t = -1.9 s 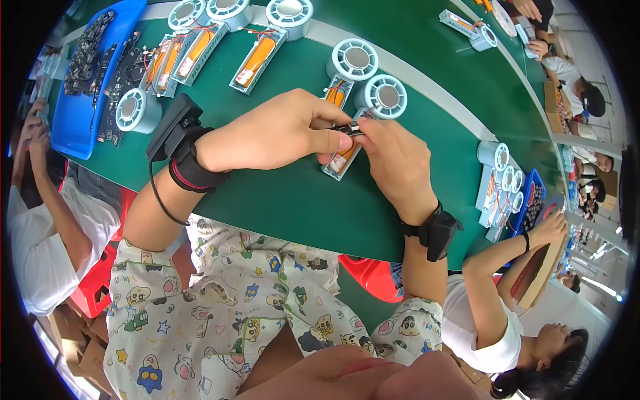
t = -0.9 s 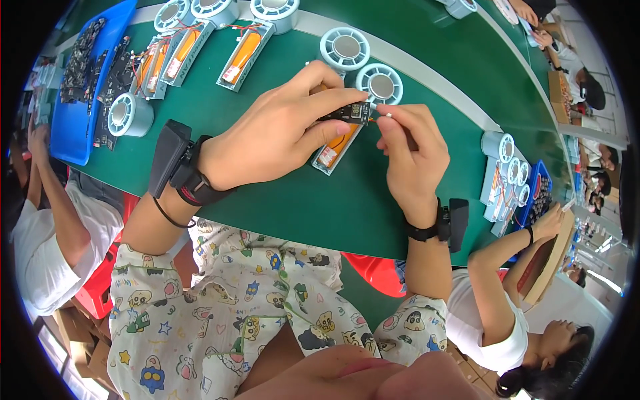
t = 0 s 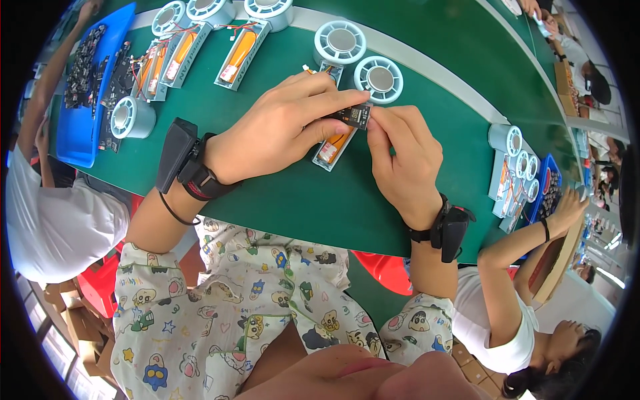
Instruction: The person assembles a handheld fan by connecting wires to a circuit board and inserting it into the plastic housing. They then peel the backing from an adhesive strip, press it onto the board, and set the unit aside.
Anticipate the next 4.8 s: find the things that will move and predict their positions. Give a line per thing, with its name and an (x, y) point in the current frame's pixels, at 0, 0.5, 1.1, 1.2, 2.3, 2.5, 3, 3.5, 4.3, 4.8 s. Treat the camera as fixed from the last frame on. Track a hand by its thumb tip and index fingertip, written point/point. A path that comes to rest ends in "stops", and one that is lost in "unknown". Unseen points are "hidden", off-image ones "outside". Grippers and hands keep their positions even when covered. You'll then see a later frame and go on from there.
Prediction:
black circuit board: (348, 116) (350, 121) (341, 128) (342, 128) (327, 127) (335, 124) (328, 122) (330, 122) (341, 126) (369, 137)
left hand: (333, 128)/(365, 97) (338, 132)/(365, 102) (330, 135)/(351, 104) (324, 140)/(348, 111) (322, 129)/(335, 106) (340, 139)/(348, 110) (330, 135)/(348, 106) (330, 135)/(350, 103) (328, 135)/(356, 113) (345, 150)/(369, 129)
right hand: (373, 121)/(372, 110) (365, 129)/(366, 119) (373, 95)/(367, 84) (368, 110)/(368, 100) (357, 116)/(356, 109) (364, 116)/(358, 105) (359, 134)/(354, 113) (360, 127)/(358, 113) (363, 130)/(371, 118) (382, 134)/(388, 127)

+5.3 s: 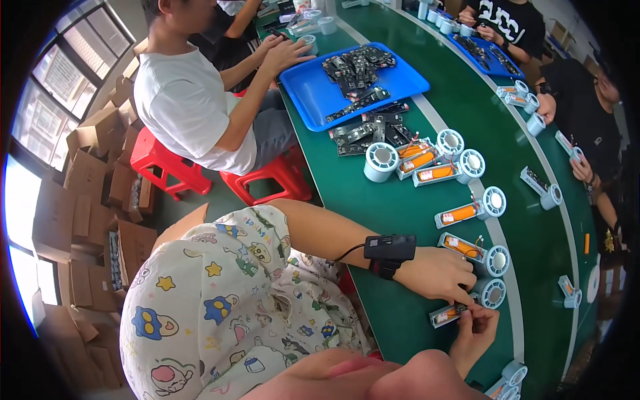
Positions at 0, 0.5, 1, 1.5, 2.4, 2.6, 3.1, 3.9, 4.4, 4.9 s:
light blue handheld fan: (478, 300) (478, 300) (478, 300) (478, 300) (481, 299) (480, 296) (478, 297) (474, 299) (478, 303) (544, 292)
light blue handheld fan: (480, 255) (480, 255) (480, 255) (480, 255) (480, 255) (480, 255) (480, 255) (480, 255) (480, 255) (494, 260)
black circuit board: (461, 308) (458, 313) (464, 307) (451, 290) (448, 287) (449, 284) (443, 300) (453, 311) (459, 316) (528, 307)
left hand: (450, 304)/(468, 304) (452, 305)/(464, 303) (453, 309)/(470, 301) (447, 309)/(461, 302) (449, 284)/(452, 279) (449, 284)/(451, 279) (451, 288)/(455, 287) (447, 318)/(455, 298) (452, 317)/(465, 301) (476, 277)/(487, 269)
right hand: (466, 313)/(475, 313) (461, 317)/(473, 322) (467, 318)/(475, 313) (464, 304)/(470, 302) (452, 304)/(461, 302) (454, 302)/(462, 301) (453, 310)/(460, 307) (468, 305)/(475, 303) (460, 317)/(463, 317) (534, 289)/(526, 305)

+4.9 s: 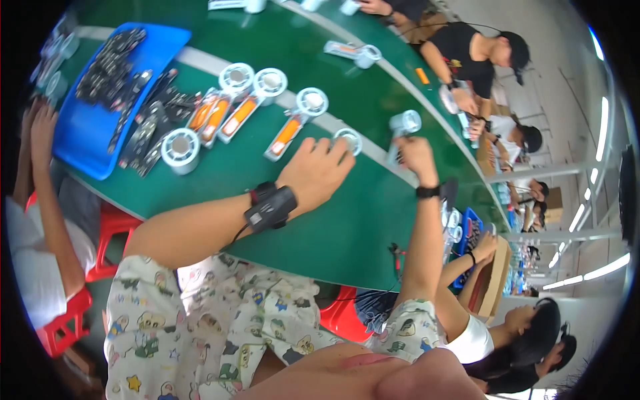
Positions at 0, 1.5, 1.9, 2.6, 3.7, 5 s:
light blue handheld fan: (402, 132) (375, 109) (375, 109) (375, 109) (375, 109) hidden
light blue handheld fan: (341, 148) (343, 178) stops
black circuit board: (397, 150) (372, 120) (372, 120) (372, 120) (372, 120) hidden
black circuit board: hidden hidden (314, 169) (320, 174) (308, 181) (327, 190)
left hand: (335, 170)/(341, 158) (335, 165)/(352, 146) (325, 177)/(328, 162) (324, 182)/(330, 173) (319, 191)/(320, 185) (321, 197)/(336, 180)
right hand: (391, 136)/(394, 150) (345, 162)/(346, 153) (330, 196)/(335, 185) (334, 182)/(338, 179) (331, 195)/(333, 184) (339, 194)/(341, 186)

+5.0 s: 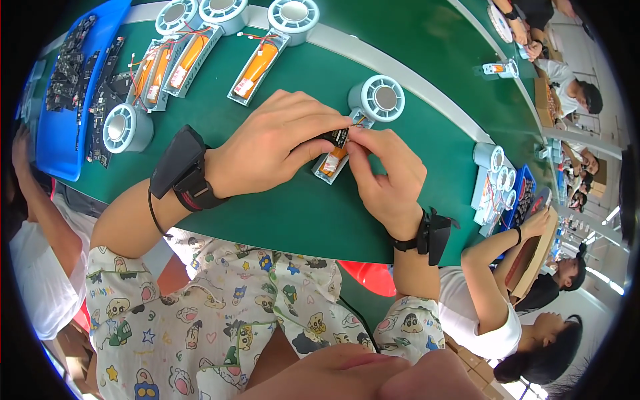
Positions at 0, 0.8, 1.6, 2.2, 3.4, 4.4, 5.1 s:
black circuit board: (334, 137) (343, 148) (335, 130) (338, 137) (331, 148) (330, 128) (326, 123)
right hand: (355, 142)/(356, 131) (357, 151)/(365, 135) (354, 136)/(355, 118) (360, 141)/(364, 110) (350, 151)/(358, 134) (353, 146)/(368, 132) (349, 137)/(344, 128)

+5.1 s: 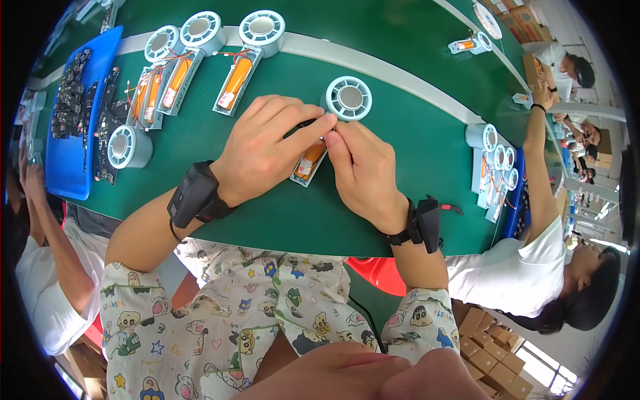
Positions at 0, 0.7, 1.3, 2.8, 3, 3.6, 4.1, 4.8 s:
light blue handheld fan: (334, 116) (334, 116) (334, 116) (350, 94) (346, 92) outside outside outside
black circuit board: (308, 124) (310, 131) (309, 142) (350, 125) (350, 119) outside (134, 1) (134, 1)
left hand: (310, 139)/(333, 117) (319, 143)/(325, 120) (321, 139)/(321, 130) (347, 142)/(329, 129) (353, 143)/(332, 133) (347, 143)/(329, 142) (339, 155)/(341, 140) (346, 154)/(337, 144)
right hand: (332, 135)/(326, 127) (334, 136)/(335, 123) (343, 144)/(341, 129) (355, 125)/(360, 122) (357, 125)/(365, 126) outside/(348, 5) (112, 165)/(120, 146) (150, 166)/(137, 149)

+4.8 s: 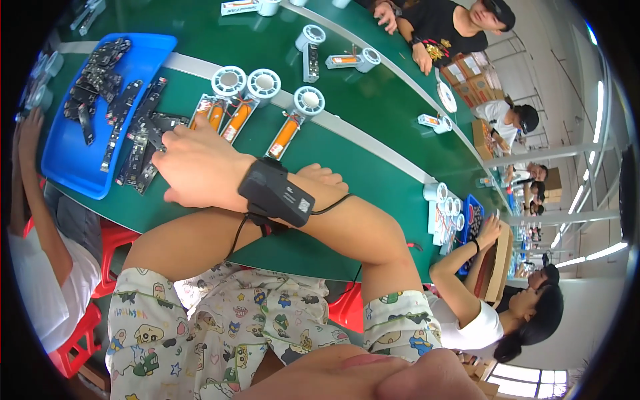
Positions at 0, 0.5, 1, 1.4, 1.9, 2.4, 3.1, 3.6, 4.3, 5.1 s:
light blue handheld fan: (297, 117) (297, 117) (297, 117) (297, 117) (299, 118) (350, 143) stops
black circuit board: hidden (128, 157) (242, 149) (326, 151) (345, 189) (317, 138) (328, 140) (326, 142) (332, 148) (329, 154)
left hand: (338, 203)/(331, 195) (341, 202)/(327, 198) (346, 186)/(334, 185) (338, 154)/(332, 146) (350, 196)/(350, 182) (337, 152)/(330, 136) (332, 144)/(334, 131) (333, 149)/(332, 136) (338, 151)/(337, 147) (335, 161)/(334, 154)
right hand: (178, 187)/(168, 168) (138, 181)/(141, 173) (227, 155)/(233, 129) (334, 174)/(335, 165) (304, 109)/(308, 88) (361, 144)/(367, 130) (337, 144)/(340, 141) (339, 146)/(343, 143) (338, 151)/(344, 148) (336, 153)/(342, 146)

